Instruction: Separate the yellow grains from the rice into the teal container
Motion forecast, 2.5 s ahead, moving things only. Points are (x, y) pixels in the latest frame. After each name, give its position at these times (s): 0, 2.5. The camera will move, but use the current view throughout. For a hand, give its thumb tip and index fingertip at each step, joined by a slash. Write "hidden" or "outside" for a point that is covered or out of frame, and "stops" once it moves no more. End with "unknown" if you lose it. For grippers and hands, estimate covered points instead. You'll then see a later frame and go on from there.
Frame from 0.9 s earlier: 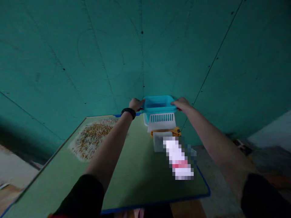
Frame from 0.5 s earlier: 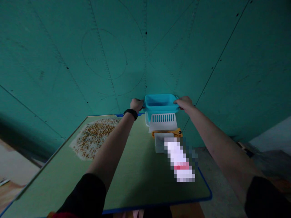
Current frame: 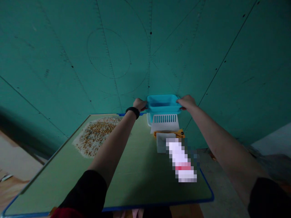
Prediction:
teal plastic container: (163, 102) outside
right hand: (176, 103)/(177, 104) outside/(123, 192)

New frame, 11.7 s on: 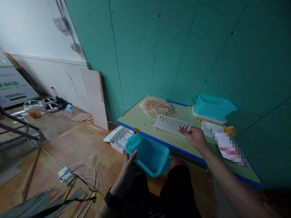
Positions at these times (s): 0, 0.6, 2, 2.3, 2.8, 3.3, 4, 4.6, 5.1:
teal plastic container: (148, 155) (148, 155) (140, 152) (140, 152) (141, 151) (138, 148) (141, 149) stops
white slotted plastic divider: (172, 125) (172, 131) (157, 118) (155, 118) (155, 121) (154, 126) (163, 121) (145, 126) (161, 116)
small bunch of yellow grains: (157, 129) (157, 129) (157, 129) (157, 129) (149, 128) (146, 129) (152, 151) (154, 151) (154, 153)
left hand: (137, 148)/(133, 148) (137, 148)/(134, 146) (131, 146)/(128, 145) (130, 145)/(128, 144) (132, 144)/(127, 144) (130, 144)/(127, 143) (131, 144)/(129, 143) (132, 146)/(128, 145) (131, 146)/(127, 146)
right hand: (176, 128)/(179, 131) (177, 134)/(176, 135) (161, 119)/(167, 127) (159, 120)/(164, 128) (158, 123)/(163, 130) (159, 129)/(159, 130) (168, 123)/(169, 125) (156, 131)/(150, 129) (168, 119)/(166, 118)

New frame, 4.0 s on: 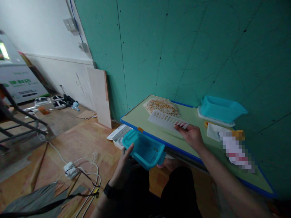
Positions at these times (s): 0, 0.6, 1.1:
white slotted plastic divider: (167, 122) (149, 126) (165, 116)
right hand: (173, 124)/(173, 125) (160, 131)/(153, 128) (172, 119)/(170, 118)

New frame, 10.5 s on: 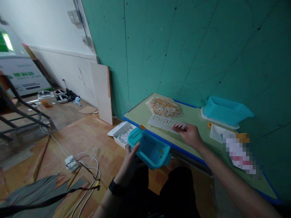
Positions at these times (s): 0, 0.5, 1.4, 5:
teal plastic container: hidden (151, 149) (145, 146) hidden
white slotted plastic divider: (166, 124) (186, 137) (164, 126) (164, 115)
small bunch of yellow grains: hidden (163, 153) (156, 150) hidden
right hand: (171, 126)/(172, 127) (193, 142)/(190, 145) (169, 130)/(168, 130) (168, 118)/(171, 120)

